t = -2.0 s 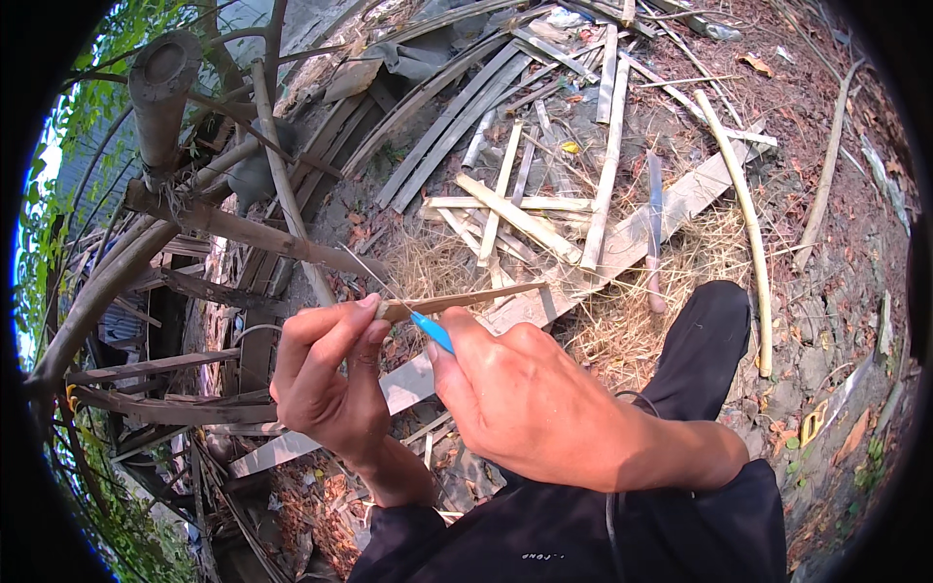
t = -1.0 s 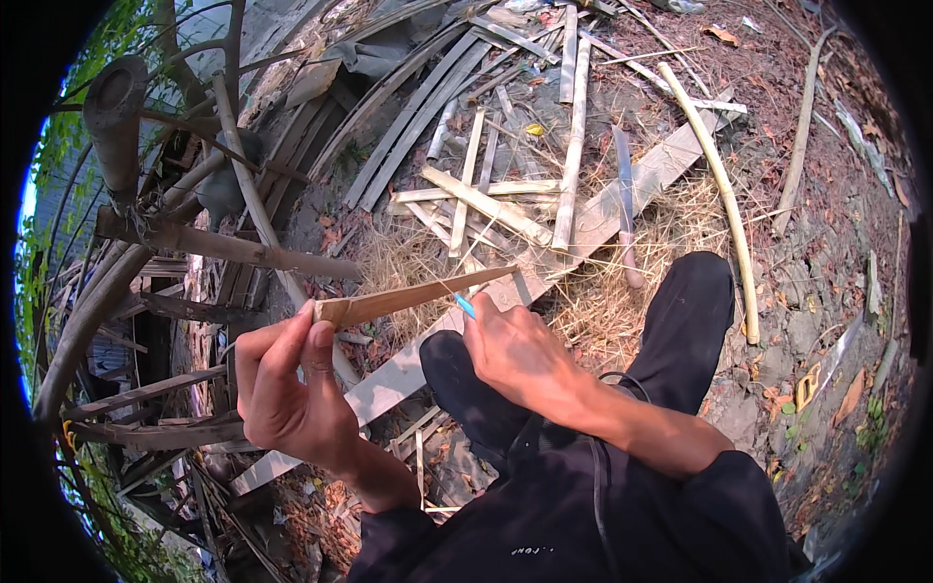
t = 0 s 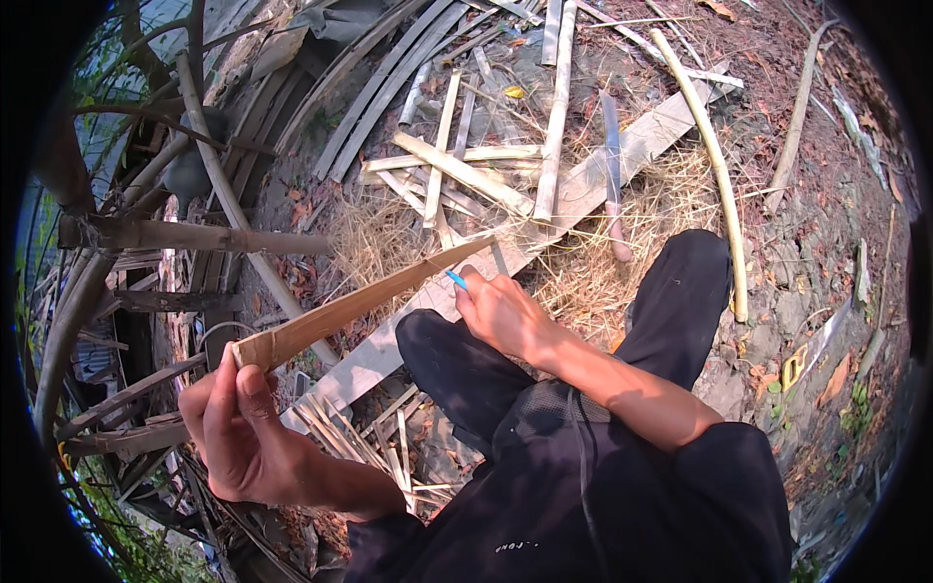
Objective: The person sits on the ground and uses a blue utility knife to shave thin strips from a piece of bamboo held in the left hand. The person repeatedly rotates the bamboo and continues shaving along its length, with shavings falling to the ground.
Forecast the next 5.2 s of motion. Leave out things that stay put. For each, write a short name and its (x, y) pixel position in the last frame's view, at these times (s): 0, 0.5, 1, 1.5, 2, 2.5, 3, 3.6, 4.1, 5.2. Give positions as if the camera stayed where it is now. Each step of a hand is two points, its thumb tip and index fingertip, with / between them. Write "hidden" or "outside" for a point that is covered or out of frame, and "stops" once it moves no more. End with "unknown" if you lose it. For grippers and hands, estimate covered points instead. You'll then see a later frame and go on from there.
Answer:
long flat bamboo strip: (359, 302) (352, 292) (346, 283) (351, 291) (349, 291) (348, 287) (366, 299) (355, 299) (363, 321) (363, 311)
blue utility knife: (455, 278) (502, 247) (529, 246) (506, 274) (472, 270) (486, 256) (509, 246) (502, 243) (477, 269) (500, 257)
left hand: (239, 368)/(226, 348) (220, 349)/(207, 332) (208, 344)/(203, 330) (215, 367)/(206, 352) (196, 372)/(187, 353) (197, 371)/(190, 353) (224, 368)/(219, 351) (219, 385)/(213, 365) (234, 413)/(222, 392) (217, 418)/(206, 397)
right hand: (464, 294)/(471, 291) (511, 263)/(519, 268) (531, 255)/(539, 264) (503, 281)/(511, 287) (483, 274)/(492, 275) (486, 266)/(494, 264) (514, 251)/(519, 249) (508, 253)/(513, 250) (490, 270)/(498, 278) (504, 268)/(511, 267)

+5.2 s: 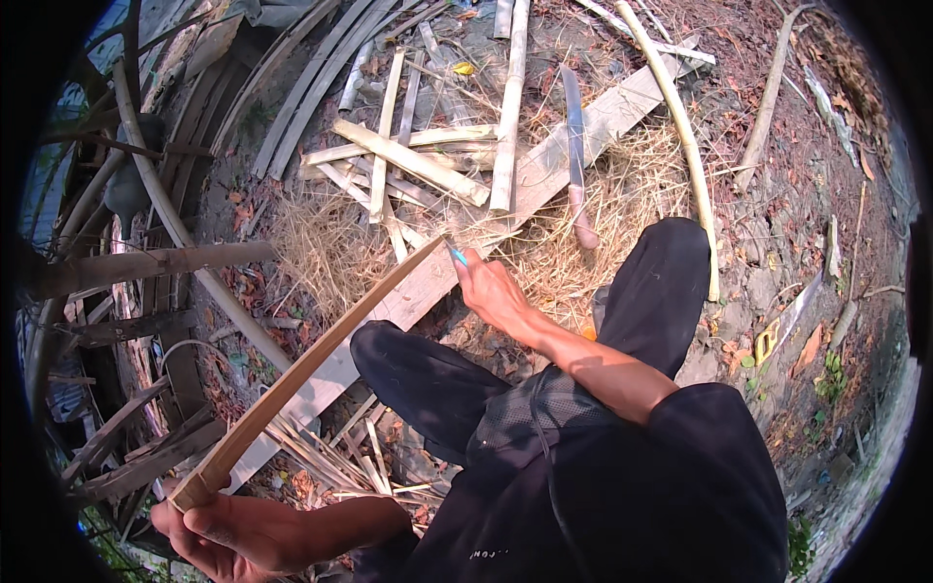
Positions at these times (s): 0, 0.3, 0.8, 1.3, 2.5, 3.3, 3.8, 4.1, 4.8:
long flat bamboo strip: (309, 361) (314, 360) (315, 362) (322, 366) (344, 421) (336, 401) (355, 431) (339, 405) (319, 364)
blue utility knife: (458, 257) (441, 265) (483, 268) (456, 254) (447, 259) (531, 267) (478, 275) (438, 289) (503, 267)
left hand: (185, 516)/(168, 492) (184, 519)/(167, 498) (188, 518)/(175, 495) (202, 538)/(180, 502) (256, 546)/(227, 515) (226, 509)/(207, 490) (260, 548)/(242, 527) (234, 531)/(213, 508) (185, 507)/(165, 474)
right hand: (463, 269)/(471, 266) (446, 277)/(458, 281) (488, 278)/(494, 277) (457, 268)/(467, 267) (464, 269)/(464, 261) (524, 266)/(531, 267) (481, 280)/(488, 277) (453, 294)/(461, 289) (492, 269)/(499, 266)

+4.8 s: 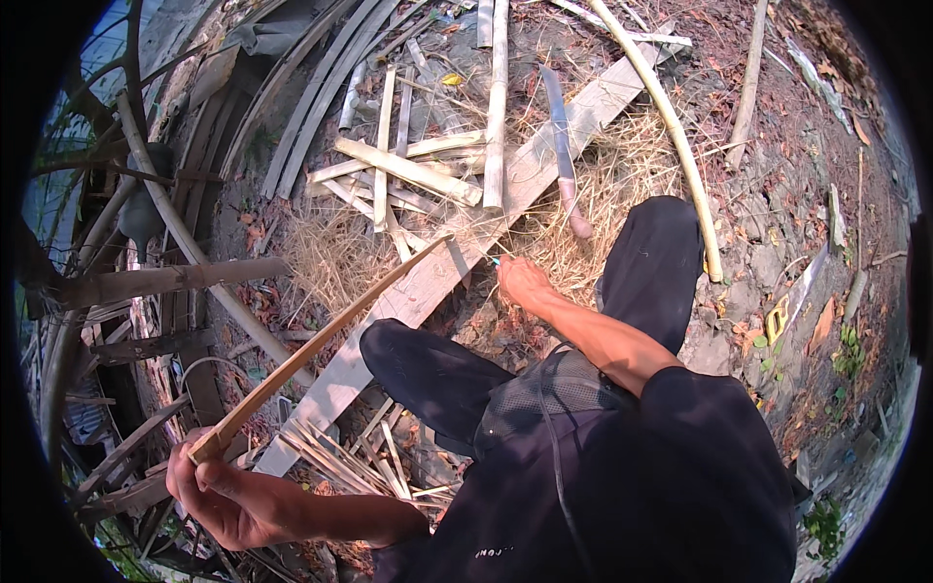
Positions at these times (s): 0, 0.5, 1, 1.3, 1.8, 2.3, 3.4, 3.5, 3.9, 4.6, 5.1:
long flat bamboo strip: (318, 343) (307, 330) (305, 328) (308, 334) (315, 329) (305, 340) (290, 358) (290, 359) (288, 352) (276, 376) (284, 380)
blue utility knife: (497, 261) (450, 246) (455, 239) (462, 231) (519, 175) (570, 206) stops
machete with wooden handle: (563, 152) (563, 152) (563, 152) (563, 152) (563, 152) (558, 147) (598, 107) (598, 97) (457, 236) (427, 260) (455, 258)
left hand: (192, 468)/(178, 442) (174, 449)/(165, 435) (178, 445)/(168, 431) (185, 452)/(171, 438) (187, 454)/(173, 430) (191, 462)/(175, 435) (226, 425)/(190, 415) (225, 427)/(190, 417) (208, 437)/(176, 422) (197, 443)/(166, 438) (207, 449)/(179, 435)
right hand: (489, 265)/(496, 262) (458, 253)/(465, 251) (472, 244)/(476, 245) (466, 241)/(474, 236) (513, 192)/(521, 181) (564, 177)/(580, 173) (590, 123)/(598, 133) (582, 117)/(586, 127) (494, 283)/(522, 286) (484, 297)/(501, 296) (504, 290)/(520, 288)

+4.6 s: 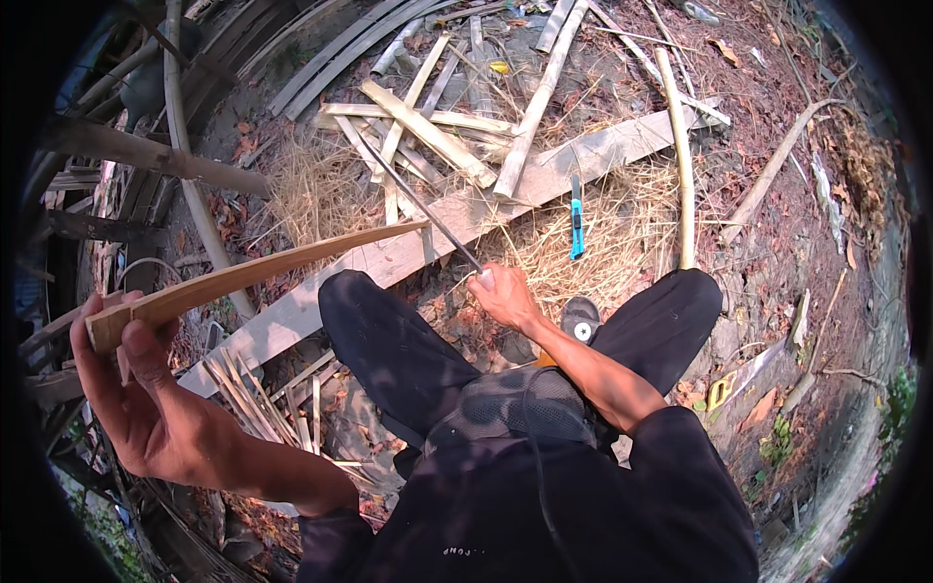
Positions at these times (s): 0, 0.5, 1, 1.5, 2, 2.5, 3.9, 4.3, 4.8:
long flat bamboo strip: (257, 270) (272, 274) (259, 265) (264, 283) (259, 316) (278, 287) (294, 313) (296, 314) (309, 324)
machete with wooden handle: (434, 219) (458, 230) (445, 243) (455, 263) (461, 265) (476, 206) (469, 245) (481, 244) (483, 250)
left hand: (127, 323)/(90, 304) (139, 332)/(109, 302) (124, 312)/(87, 296) (139, 324)/(102, 307) (131, 384)/(100, 373) (148, 337)/(107, 305) (161, 389)/(130, 373) (170, 399)/(132, 378) (175, 413)/(134, 383)
right hand: (471, 277)/(485, 282) (488, 278)/(501, 282) (481, 293)/(493, 297) (486, 298)/(499, 300) (491, 304)/(507, 303) (501, 276)/(507, 267) (507, 298)/(517, 301) (512, 293)/(521, 292) (516, 296)/(525, 292)

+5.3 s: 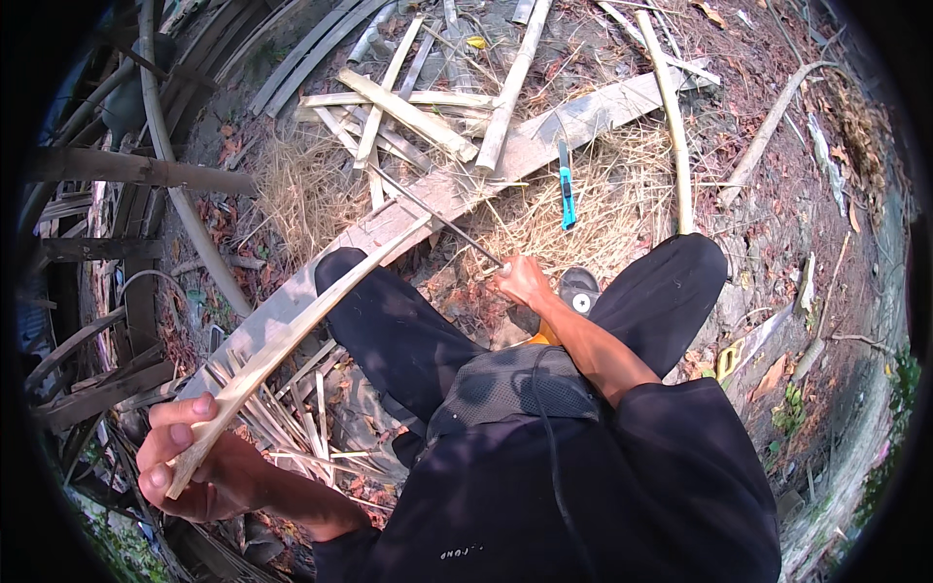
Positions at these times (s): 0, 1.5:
long flat bamboo strip: (294, 331) (245, 310)
machete with wooden handle: (445, 223) (455, 181)
left hand: (176, 458)/(139, 442) (132, 412)/(96, 375)
right hand: (499, 274)/(504, 268) (493, 256)/(500, 238)

